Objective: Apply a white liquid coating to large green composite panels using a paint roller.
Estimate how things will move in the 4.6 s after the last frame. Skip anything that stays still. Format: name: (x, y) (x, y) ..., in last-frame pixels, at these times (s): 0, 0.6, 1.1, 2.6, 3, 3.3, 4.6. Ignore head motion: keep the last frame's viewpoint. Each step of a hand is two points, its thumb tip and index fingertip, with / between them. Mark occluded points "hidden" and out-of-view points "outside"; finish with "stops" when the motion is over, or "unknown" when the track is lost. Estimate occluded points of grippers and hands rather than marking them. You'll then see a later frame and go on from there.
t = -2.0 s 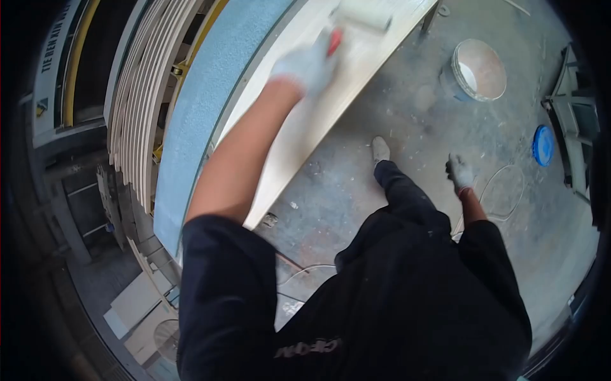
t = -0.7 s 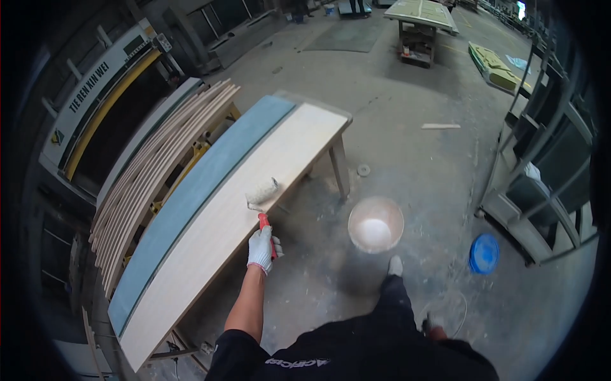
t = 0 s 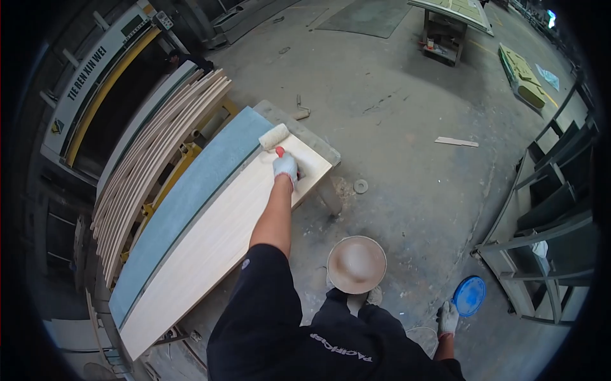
paint roller with red handle: (273, 144) (305, 162) (318, 176) (241, 233) (290, 113) (234, 197) (281, 181)
left hand: (285, 150)/(294, 159) (323, 185)/(323, 193) (333, 202)/(330, 208) (222, 260)/(215, 242) (277, 137)/(272, 138) (209, 217)/(209, 201) (261, 202)/(261, 184)
right hand: (447, 301)/(443, 304) (440, 310)/(437, 312) (441, 315)/(436, 319) (400, 279)/(396, 283) (399, 310)/(395, 314) (396, 321)/(391, 327) (381, 305)/(380, 308)

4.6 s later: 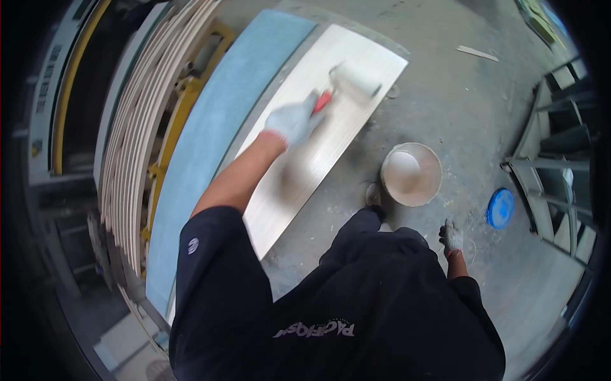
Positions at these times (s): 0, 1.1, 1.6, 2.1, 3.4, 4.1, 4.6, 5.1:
paint roller with red handle: (344, 86) (228, 257) (200, 340) (210, 252) (171, 318) (183, 338) (191, 328) (176, 346)
left hand: (323, 117)/(314, 96) (231, 270)/(226, 262) (200, 358)/(192, 350) (205, 267)/(199, 253) (173, 323)/(172, 320) (179, 346)/(175, 341) (188, 332)/(185, 326) (183, 359)/(178, 356)
right hand: (449, 217)/(445, 220) (388, 231)/(390, 234) (304, 284)/(309, 281) (328, 304)/(330, 303) (274, 330)/(280, 327) (272, 333)/(275, 332) (270, 339)/(274, 337) (259, 327)/(263, 327)

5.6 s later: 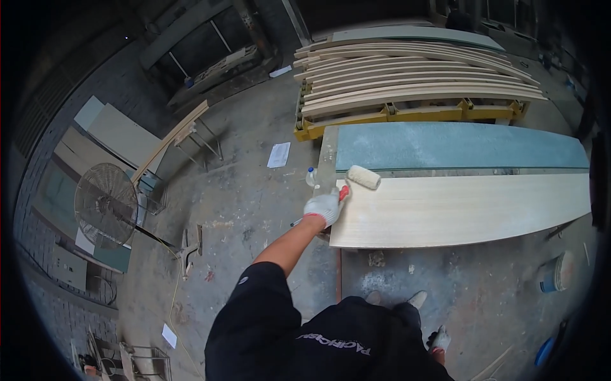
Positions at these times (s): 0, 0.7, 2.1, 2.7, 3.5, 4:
paint roller with red handle: (356, 181) (431, 194) hidden (568, 302) (549, 308) (549, 308)
left hand: (342, 201)/(335, 195) (404, 198)/(407, 183) unknown
right hand: (444, 324)/(439, 329) (442, 344)/(435, 345) unknown

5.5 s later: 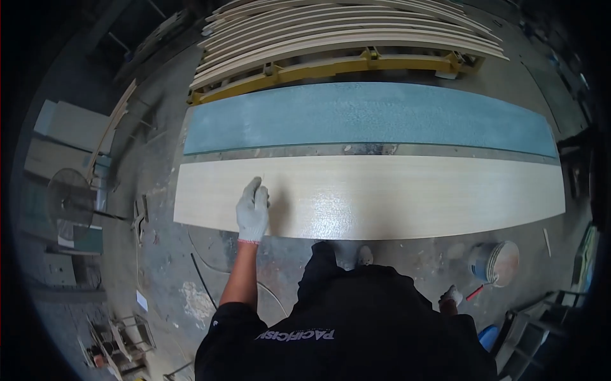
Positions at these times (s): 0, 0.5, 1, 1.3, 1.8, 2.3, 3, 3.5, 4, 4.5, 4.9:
long blue-green panel: (368, 112) (368, 112) (390, 132) (397, 127) (382, 118) (394, 109) (402, 140) (395, 147) (388, 148) (389, 151) (389, 154)
left hand: (265, 187)/(261, 179) (334, 85)/(333, 77) (348, 87)/(347, 80) (351, 81)/(347, 80) (346, 72)/(338, 74) (338, 79)/(334, 79) (338, 134)/(340, 126) (327, 149)/(335, 138) (324, 151)/(334, 138) (323, 162)/(335, 144) (324, 169)/(333, 147)
right hand: (455, 283)/(449, 288) (379, 155)/(374, 157) (348, 143)/(352, 147) (355, 139)/(357, 148) (342, 151)/(343, 153) (485, 96)/(490, 83) (498, 138)/(496, 131) (493, 156)/(488, 143) (492, 156)/(487, 141) (495, 161)/(492, 148) (496, 165)/(493, 149)

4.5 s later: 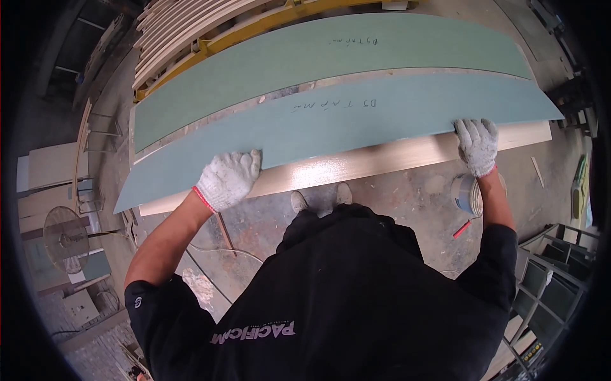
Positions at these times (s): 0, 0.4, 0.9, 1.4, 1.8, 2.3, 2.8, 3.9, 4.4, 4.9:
long blue-green panel: (339, 116) (339, 120) (337, 134) (322, 145) (294, 151) (229, 174) (215, 174) (230, 163) (229, 163) (235, 163)
left hand: (244, 173)/(253, 150) (247, 180)/(250, 156) (252, 194)/(258, 171) (275, 229)/(260, 205) (192, 235)/(181, 236) (143, 198)/(141, 197) (129, 189)/(133, 191) (143, 183)/(147, 187) (145, 185)/(148, 190) (148, 185)/(150, 187)
right hand: (462, 135)/(458, 120) (463, 140)/(459, 123) (454, 157)/(451, 144) (398, 197)/(402, 178) (354, 192)/(360, 177) (322, 194)/(322, 206) (319, 190)/(317, 198) (331, 182)/(328, 197) stops

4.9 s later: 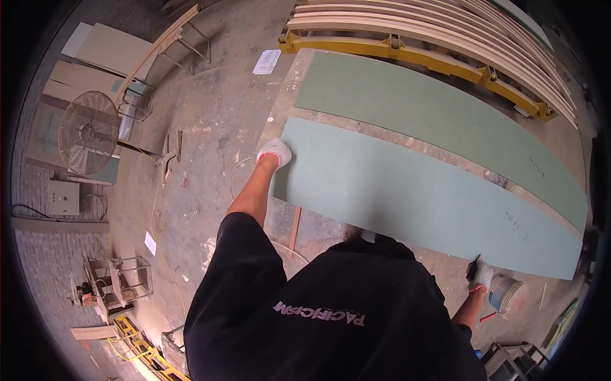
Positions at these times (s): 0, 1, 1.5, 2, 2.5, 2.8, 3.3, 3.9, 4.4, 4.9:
long blue-green panel: (451, 205) (381, 188) (345, 183) (329, 180) (325, 176) (322, 177) (328, 183) (507, 201) stops
left hand: (286, 148)/(280, 150) (259, 199)/(258, 197) (276, 204)/(261, 187) (293, 203)/(284, 180) (290, 206)/(286, 180) (289, 203)/(287, 181) (290, 202)/(285, 180) (287, 226)/(289, 221) (454, 276)/(463, 267) (506, 270)/(522, 266)
right hand: (482, 253)/(475, 261) (376, 136)/(380, 133) (326, 115)/(331, 107) (319, 120)/(328, 114) (324, 123)/(330, 116) (319, 123)/(325, 116) (315, 120)/(322, 114) (348, 235)/(355, 218) (435, 342)/(437, 338) (488, 332)/(490, 329)

